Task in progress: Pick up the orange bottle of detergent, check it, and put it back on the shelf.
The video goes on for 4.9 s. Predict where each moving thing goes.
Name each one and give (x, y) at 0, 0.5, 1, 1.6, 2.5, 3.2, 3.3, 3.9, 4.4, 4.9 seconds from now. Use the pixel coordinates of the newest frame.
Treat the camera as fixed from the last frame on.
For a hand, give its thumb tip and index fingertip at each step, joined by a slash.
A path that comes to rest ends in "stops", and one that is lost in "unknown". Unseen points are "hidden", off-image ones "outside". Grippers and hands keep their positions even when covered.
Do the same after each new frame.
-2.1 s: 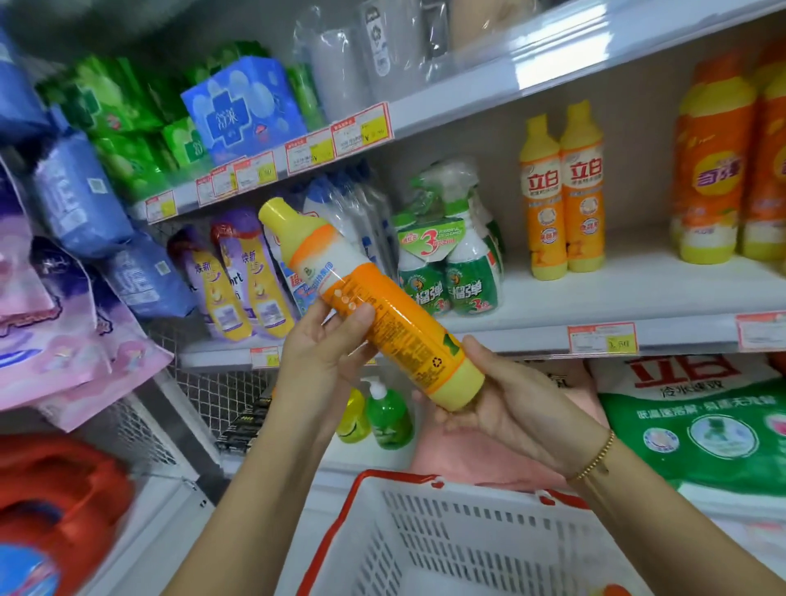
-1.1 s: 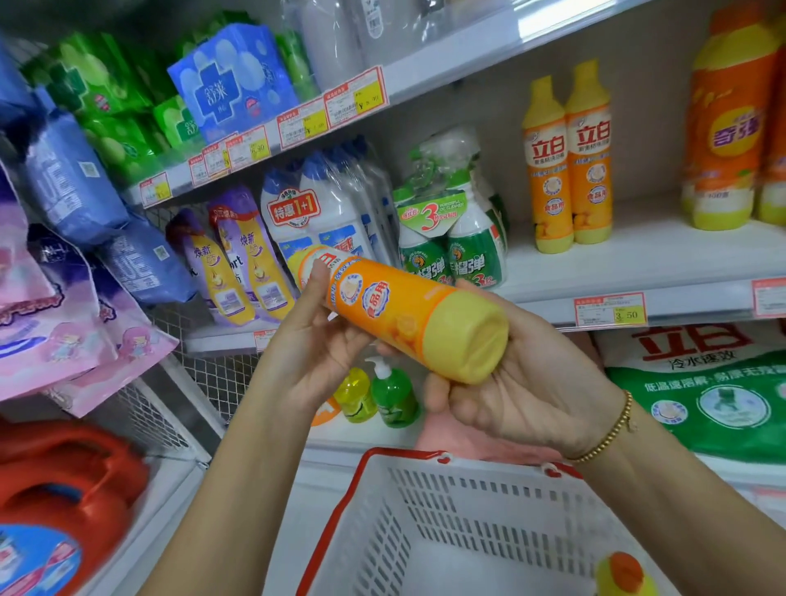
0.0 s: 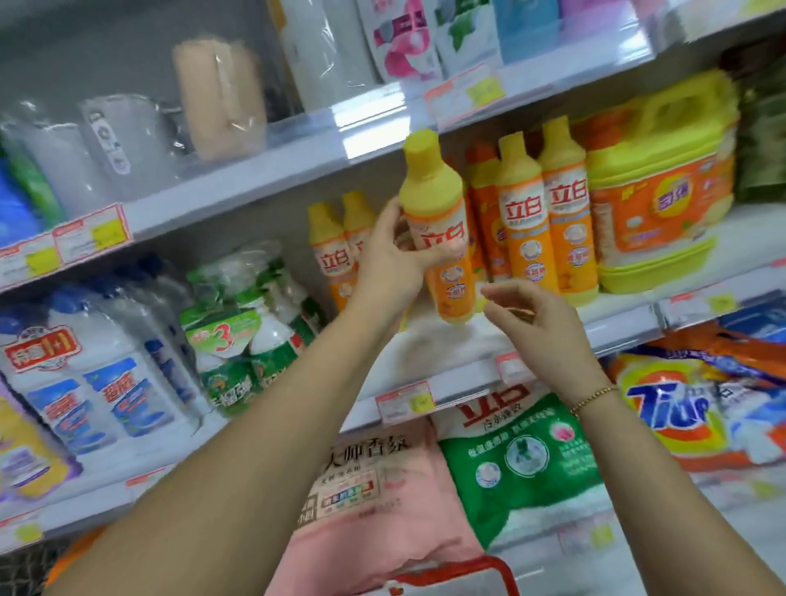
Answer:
orange detergent bottle with yellow cap: (440, 230) (482, 235) (484, 242) stops
orange detergent bottle with yellow cap: (333, 258) (333, 258) (333, 258) (344, 282) (112, 425) (114, 443) (90, 455) (105, 470) (139, 488) (116, 502)
left hand: (460, 253)/(429, 210) (493, 238)/(475, 225) (450, 234)/(426, 224) (363, 290)/(333, 261) (55, 411)/(69, 394) (86, 455)/(101, 423) (47, 481)/(99, 431) (132, 457)/(134, 428) (75, 472)/(134, 430) (44, 458)/(140, 423)
right hand: (484, 305)/(478, 291) (461, 336)/(469, 337) (439, 342)/(449, 360) (438, 347)/(440, 348) (241, 475)/(240, 397) (239, 433)/(208, 454) (235, 440)/(190, 483) (212, 515)/(222, 433) (215, 522)/(181, 530) (179, 466)/(131, 521)

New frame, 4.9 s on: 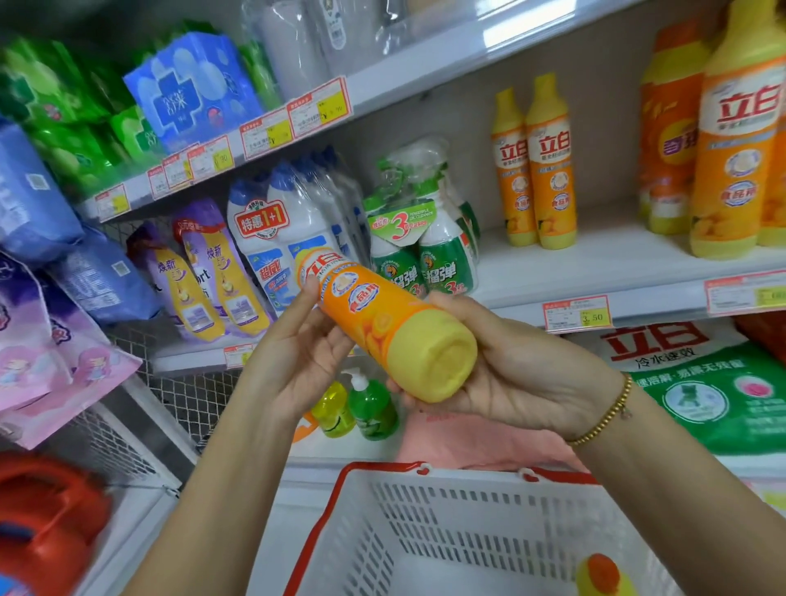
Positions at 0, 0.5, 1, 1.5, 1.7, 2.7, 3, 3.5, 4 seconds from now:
orange detergent bottle with yellow cap: (381, 320) (560, 149) (654, 137) (655, 147) (656, 154) stops
orange detergent bottle with yellow cap: (551, 163) (551, 163) (551, 163) (551, 163) (557, 161) (524, 185) (401, 248) (336, 285) (326, 290)
left hand: (330, 276)/(354, 280) (586, 174)/(555, 131) (670, 146)/(654, 114) (667, 154)/(651, 149) (569, 133)/(528, 139) (584, 236)/(521, 178) (455, 276)/(409, 237) (327, 285)/(329, 267) (345, 305)/(332, 284)
right hand: (437, 299)/(385, 340) (633, 235)/(612, 189) (673, 230)/(692, 180) (649, 251)/(646, 212) (652, 251)/(646, 215) (543, 286)/(571, 210) (460, 336)/(467, 265) (398, 363)/(411, 298) (399, 341)/(377, 326)

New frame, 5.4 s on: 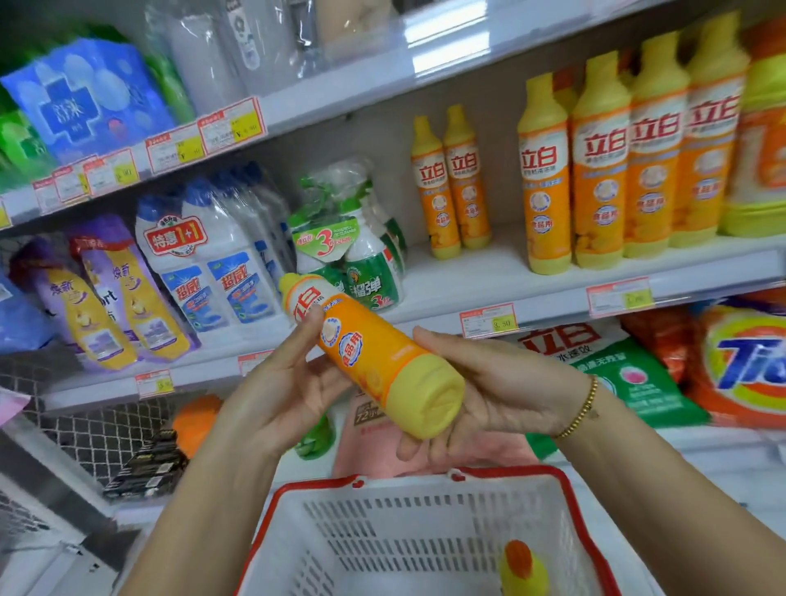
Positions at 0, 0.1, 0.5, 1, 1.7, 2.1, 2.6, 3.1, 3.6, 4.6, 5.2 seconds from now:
orange detergent bottle with yellow cap: (368, 353) (399, 346) (522, 219) (739, 483) (773, 592) (743, 545) hidden hidden hidden hidden hidden
orange detergent bottle with yellow cap: (435, 188) (435, 188) (435, 188) (435, 188) (435, 188) (435, 188) (432, 186) (451, 194) (419, 228) (257, 223) (269, 233)
left hand: (335, 319)/(359, 317) (377, 307)/(381, 311) (533, 276)/(495, 219) (755, 533)/(722, 454) outside/(755, 582) (561, 313)/(555, 343) (463, 206)/(444, 208) (470, 234)/(453, 213) (463, 294)/(434, 249) (280, 219)/(286, 191) (297, 237)/(293, 218)
right hand: (410, 332)/(375, 411) (446, 341)/(418, 396) (515, 308)/(504, 267) outside (761, 511)/(755, 510) (598, 267)/(614, 283) (504, 254)/(519, 284) (520, 260)/(517, 240) (461, 293)/(477, 197) (370, 322)/(379, 248) (338, 365)/(348, 276)

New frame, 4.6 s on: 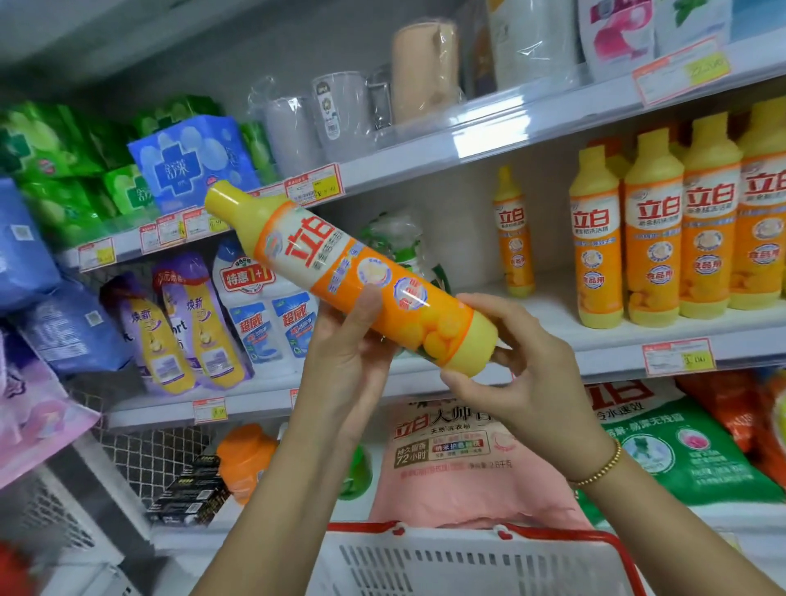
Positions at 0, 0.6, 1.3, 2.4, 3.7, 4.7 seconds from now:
orange detergent bottle with yellow cap: (356, 280) (363, 288) (404, 342) (498, 253) (482, 227) (482, 227)
orange detergent bottle with yellow cap: (513, 232) (513, 232) (513, 232) (513, 232) (513, 229) (519, 268)
left hand: (391, 283)/(372, 249) (393, 295)/(381, 275) (364, 297)/(378, 298) (508, 296)/(481, 253) (530, 241)/(516, 234) (532, 305)/(531, 260)
right hand: (446, 372)/(455, 304) (413, 410)/(422, 326) (446, 368)/(387, 401) (566, 309)/(552, 302) (553, 318)/(559, 335) (560, 319)/(570, 296)

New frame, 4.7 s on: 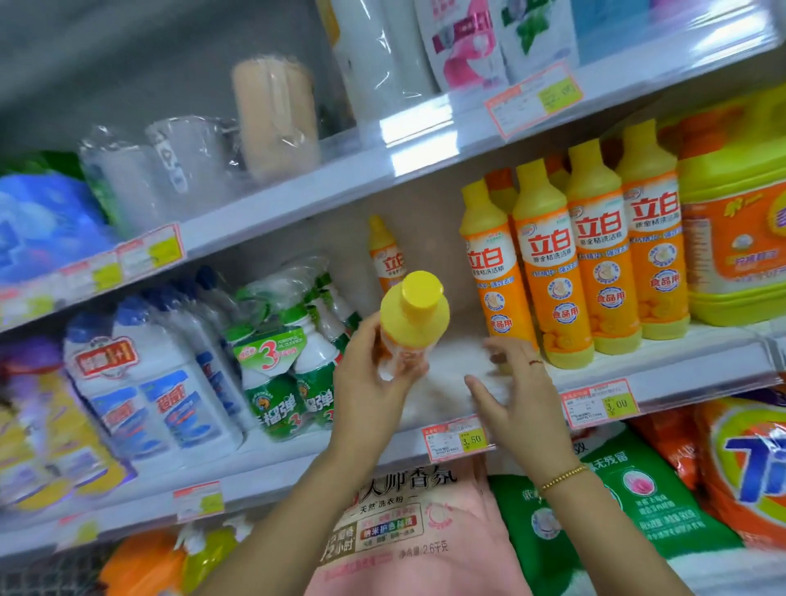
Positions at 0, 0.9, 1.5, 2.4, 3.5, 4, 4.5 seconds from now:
orange detergent bottle with yellow cap: (387, 256) (387, 256) (387, 256) (387, 256) (387, 256) (394, 279) (399, 275)
orange detergent bottle with yellow cap: (411, 322) (117, 412) (47, 437) (124, 504) (387, 302) (428, 273) (425, 263)
left hand: (430, 365)/(413, 316) (132, 423)/(174, 372) (46, 434)/(102, 380) (110, 420)/(168, 397) (397, 356)/(383, 300) (420, 318)/(402, 321) (421, 319)/(406, 319)
right hand: (466, 375)/(477, 346) (241, 482)/(267, 378) (153, 481)/(153, 454) outside/(175, 492) (395, 364)/(412, 308) (438, 319)/(453, 303) (431, 307)/(448, 293)

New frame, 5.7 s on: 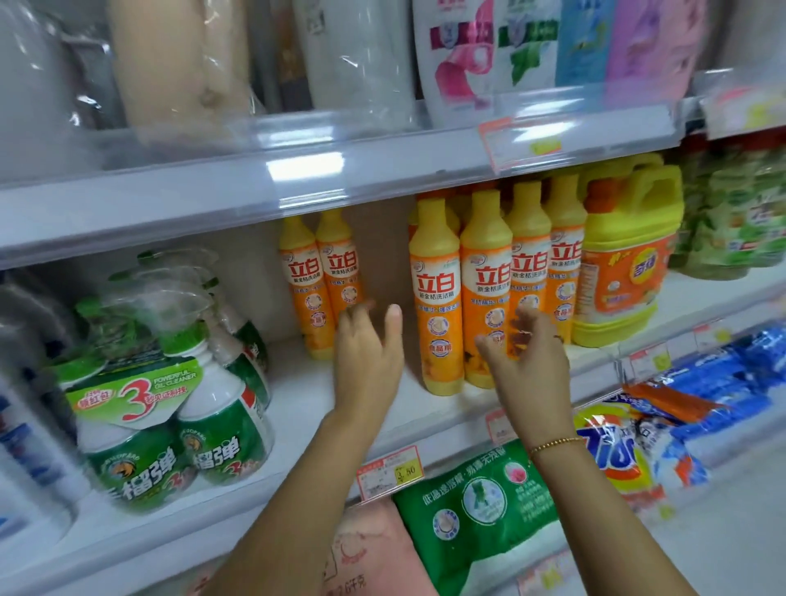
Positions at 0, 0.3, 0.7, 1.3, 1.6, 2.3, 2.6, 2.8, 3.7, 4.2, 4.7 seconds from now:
orange detergent bottle with yellow cap: (486, 289) (483, 285) (418, 292) (354, 288) stops
orange detergent bottle with yellow cap: (437, 296) (435, 293) (373, 303) (313, 299) (310, 296) (310, 292) (310, 292) (310, 292) (310, 292) (310, 292) hidden
orange detergent bottle with yellow cap: (528, 264) (528, 264) (528, 264) (528, 264) (528, 264) (528, 264) (524, 276) (522, 276) (319, 319) (318, 317) (315, 312)
orange detergent bottle with yellow cap: (564, 258) (564, 258) (564, 258) (564, 258) (564, 258) (564, 258) (559, 265) (557, 264) (493, 283) (365, 299) (361, 299)
left hand: (393, 304)/(371, 302) (461, 348)/(420, 328) (397, 355)/(370, 335) (337, 342)/(311, 341) (338, 341)/(309, 341) (381, 333)/(361, 324) (541, 329)/(497, 304) (547, 330)/(503, 300) (351, 376)/(313, 352) (349, 369)/(309, 358) (343, 363)/(305, 364)
right hand: (476, 338)/(512, 309) (463, 346)/(502, 325) (406, 357)/(437, 332) (351, 352)/(371, 347) (350, 351)/(369, 342) (516, 309)/(525, 299) (550, 331)/(561, 318) (548, 328)/(565, 314) (474, 354)/(498, 347) (359, 370)/(386, 353) (354, 362)/(388, 351)

